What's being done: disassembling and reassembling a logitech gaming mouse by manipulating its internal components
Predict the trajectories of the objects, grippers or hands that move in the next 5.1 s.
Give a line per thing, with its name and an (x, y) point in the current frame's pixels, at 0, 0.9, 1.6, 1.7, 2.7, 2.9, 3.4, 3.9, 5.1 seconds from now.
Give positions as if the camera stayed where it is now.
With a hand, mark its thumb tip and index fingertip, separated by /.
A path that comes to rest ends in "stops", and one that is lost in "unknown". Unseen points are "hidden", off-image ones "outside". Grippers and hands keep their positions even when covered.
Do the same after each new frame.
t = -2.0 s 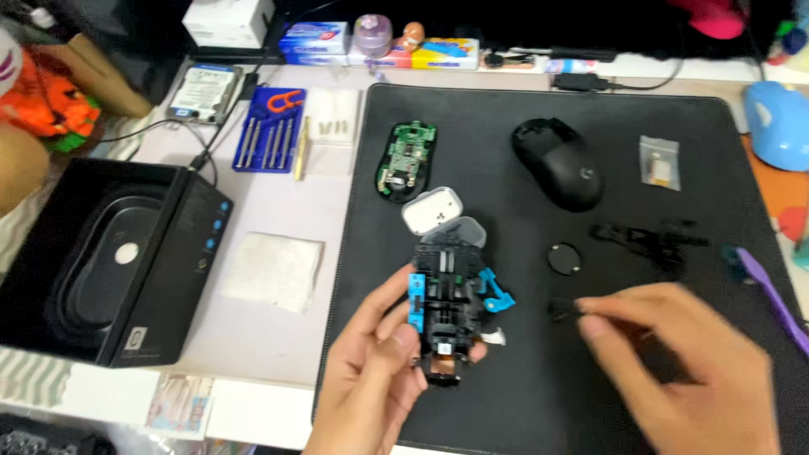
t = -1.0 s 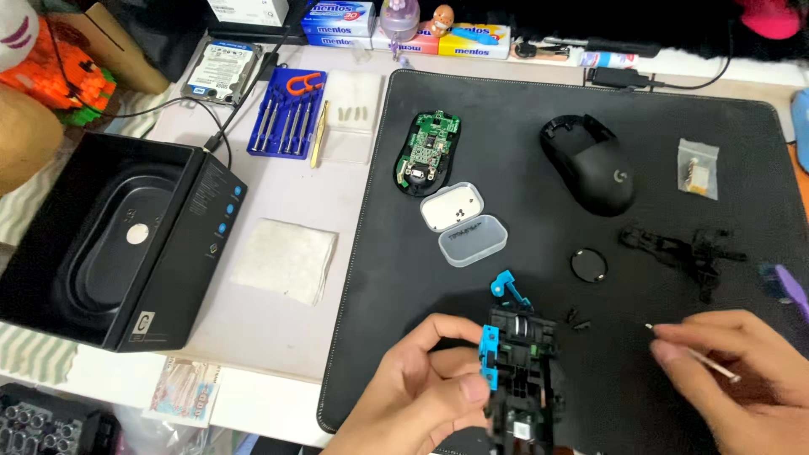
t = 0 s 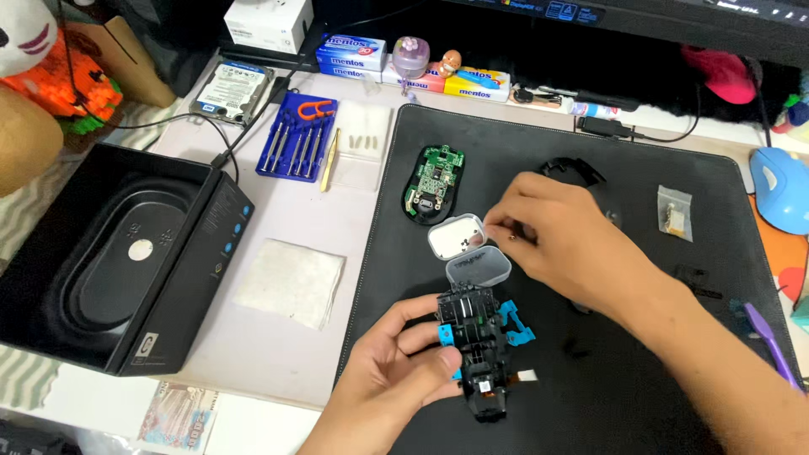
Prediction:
black mouse inner frame with scroll wheel: (478, 350) (441, 349) (463, 378) (465, 379) (439, 372) (438, 377) (437, 389) (449, 401) (452, 398)
small silver screwdriver: (506, 236) hidden (553, 404) (562, 410) outside outside outside (550, 412) (555, 434)
blue plastic side-button bracket: (516, 325) (515, 324) (509, 356) (508, 361) (480, 377) (476, 378) (471, 402) (483, 418) (487, 415)
left hand: (457, 348)/(460, 305) (443, 337)/(442, 304) (464, 360)/(453, 319) (470, 361)/(459, 322) (456, 371)/(448, 309) (469, 383)/(449, 320) (464, 388)/(464, 349) (479, 407)/(479, 375) (491, 416)/(475, 372)
right hand: (489, 231)/(485, 234) (528, 334)/(522, 315) (528, 382)/(529, 383) (531, 386)/(525, 380) (485, 398)/(484, 402) (497, 394)/(487, 432) (515, 415)/(503, 414) (500, 393)/(491, 398) (500, 411)/(494, 421)

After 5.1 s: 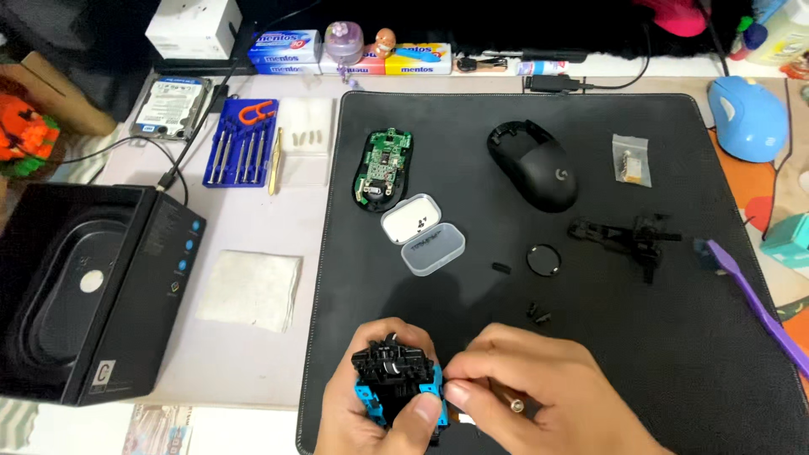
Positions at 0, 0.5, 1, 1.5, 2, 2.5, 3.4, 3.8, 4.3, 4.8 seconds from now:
black mouse inner frame with scroll wheel: (398, 380) (389, 382) (374, 365) (371, 358) (385, 352) (392, 346) stops
small silver screwdriver: (507, 399) (521, 397) (498, 292) (478, 201) (464, 215) (463, 218) (485, 221) (467, 207) (445, 211) (450, 209)
blue plastic side-button bracket: (434, 392) (431, 390) (395, 358) (386, 349) (407, 339) (413, 325) stops
left hand: (433, 392)/(423, 351) (426, 395)/(405, 346) (379, 342)/(391, 315) (378, 336)/(377, 309) (388, 324)/(396, 303) (363, 333)/(395, 280) (412, 338)/(398, 289) (413, 334)/(401, 286) stops
right hand: (452, 385)/(450, 395) (458, 372)/(460, 397) (514, 258)/(500, 252) (466, 207)/(459, 201) (452, 219)/(451, 219) (465, 212)/(461, 217) (482, 210)/(478, 214) (463, 205)/(453, 203) (447, 211)/(438, 207) (454, 208)/(445, 203)

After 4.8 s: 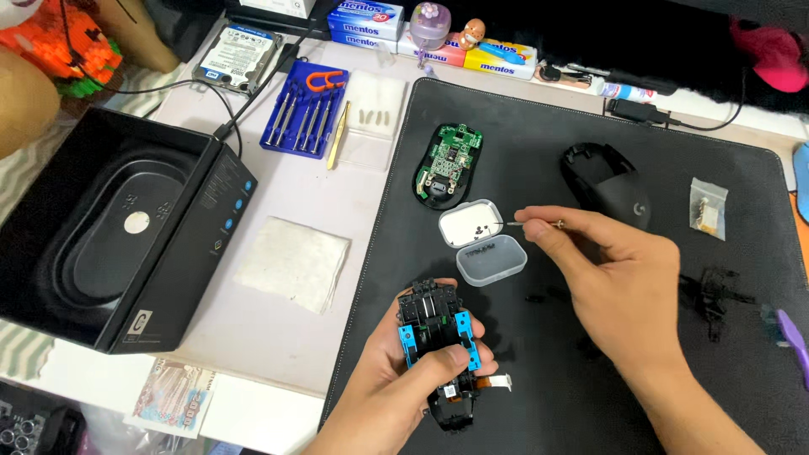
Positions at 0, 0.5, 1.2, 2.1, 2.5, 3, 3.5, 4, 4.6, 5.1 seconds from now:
black mouse inner frame with scroll wheel: (439, 348) (438, 347) (432, 344) (422, 345) (422, 347) (417, 349) (424, 350) (429, 351) (430, 355) (406, 346)
small silver screwdriver: (527, 224) (522, 226) (540, 307) (506, 322) (505, 326) (502, 331) (550, 326) (521, 363) (528, 357) (539, 363)
blue plastic side-button bracket: (468, 339) (467, 338) (460, 329) (451, 330) (452, 332) (447, 338) (457, 345) (464, 347) (464, 346) (438, 343)
left hand: (463, 346)/(456, 292) (462, 347)/(454, 293) (457, 338)/(448, 289) (444, 321)/(440, 283) (447, 323)/(441, 285) (442, 318)/(439, 287) (457, 343)/(445, 287) (463, 357)/(448, 288) (470, 366)/(448, 289) (472, 374)/(422, 280)
right hand: (533, 224)/(523, 217) (526, 225)/(516, 221) (543, 301)/(529, 296) (511, 315)/(503, 304) (505, 322)/(494, 301) (500, 334)/(494, 321) (530, 322)/(491, 318) (486, 349)/(484, 354) (509, 356)/(507, 358) (494, 364)/(486, 366)

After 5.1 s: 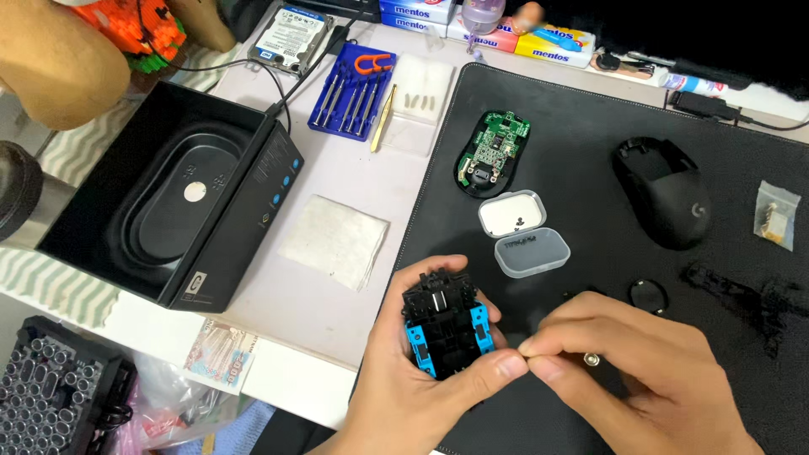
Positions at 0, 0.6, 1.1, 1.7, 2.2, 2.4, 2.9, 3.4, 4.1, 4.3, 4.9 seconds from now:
black mouse inner frame with scroll wheel: (449, 329) (458, 334) (479, 349) (473, 347) (481, 356) (483, 362) (487, 368) (488, 368) (489, 367) (491, 368) (484, 379)
small silver screwdriver: (585, 359) (594, 334) (558, 348) (579, 356) (577, 382) (597, 373) (600, 383) (591, 367) (582, 392) (581, 393) (614, 389)
blue plastic side-button bracket: (482, 329) (491, 327) (509, 334) (508, 340) (514, 346) (515, 348) (522, 355) (518, 351) (517, 353) (516, 353) (517, 370)
left hand: (516, 362)/(467, 266) (507, 348)/(477, 266) (509, 370)/(480, 270) (503, 368)/(482, 272) (511, 402)/(486, 279) (511, 412)/(487, 281) (513, 423)/(493, 290) (524, 434)/(491, 293) (528, 433)/(498, 301) (528, 431)/(496, 311) (522, 425)/(501, 321)
right hand: (537, 355)/(528, 357) (546, 335)/(533, 333) (547, 329)/(523, 329) (550, 328)/(538, 327) (525, 329)/(517, 331) (525, 338)/(528, 332) (543, 345)/(535, 347) (538, 335)/(540, 344) (541, 339)/(537, 355) (549, 327)/(532, 352) (540, 348)/(529, 349)

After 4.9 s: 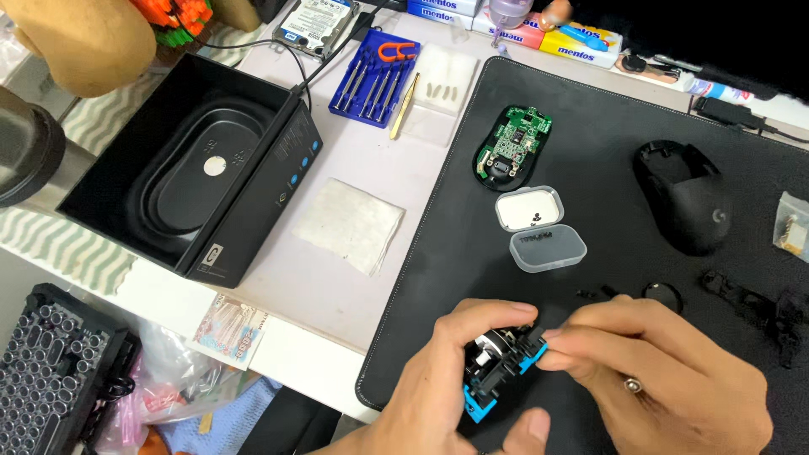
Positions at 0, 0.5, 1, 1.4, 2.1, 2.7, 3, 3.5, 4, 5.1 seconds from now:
black mouse inner frame with scroll wheel: (499, 364) (492, 347) (491, 342) (466, 336) (475, 328) (478, 331) (478, 331) (477, 331) (478, 328) (479, 335)
small silver screwdriver: (628, 383) (625, 348) (627, 327) (666, 345) (604, 360) (581, 359) (563, 349) (554, 344) (554, 346) (569, 364)
blue plastic side-button bracket: (533, 356) (529, 344) (530, 346) (504, 342) (512, 328) (515, 330) (515, 330) stops
left hand: (537, 411)/(518, 308) (529, 366)/(517, 295) (527, 357)/(519, 291) (506, 338)/(499, 298) (513, 324)/(499, 280) (511, 331)/(501, 277) (510, 332)/(501, 278) (514, 331)/(499, 276) (515, 334)/(497, 274) (516, 340)/(494, 291)
right hand: (554, 339)/(543, 340) (537, 335)/(541, 339) (542, 345)/(536, 330) (632, 328)/(577, 303) (604, 371)/(584, 338) (597, 384)/(575, 345) (585, 373)/(569, 351) (585, 372)/(573, 351) (607, 433)/(568, 356) (577, 373)/(620, 404)

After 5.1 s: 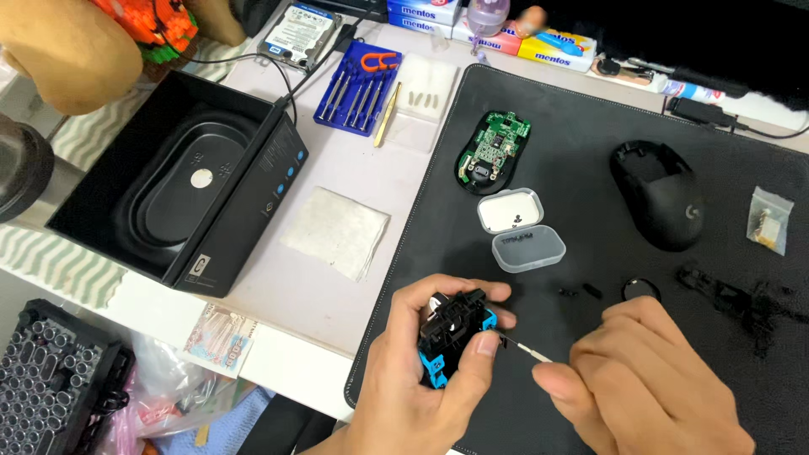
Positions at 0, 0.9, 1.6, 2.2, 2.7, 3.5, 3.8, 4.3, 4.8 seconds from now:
black mouse inner frame with scroll wheel: (455, 334) (450, 331) (433, 296) (432, 290) (435, 287) stops
small silver screwdriver: (541, 358) (546, 352) (558, 203) (527, 211) (533, 210) (533, 212) (549, 215) (567, 218) (528, 210)
blue plastic side-button bracket: (488, 321) (479, 313) (459, 280) (455, 272) stops
left hand: (490, 337)/(470, 290) (483, 326)/(460, 293) (474, 285)/(461, 253) (458, 274)/(456, 256) (464, 294)/(441, 231) (470, 295)/(435, 223) stops
right hand: (547, 366)/(591, 395) (537, 331)/(519, 367) (539, 212)/(547, 202) (510, 217)/(513, 212) (516, 213)/(519, 209) (522, 215)/(528, 212) (529, 218)/(536, 215) (533, 220)/(543, 220) (517, 211)/(524, 206)

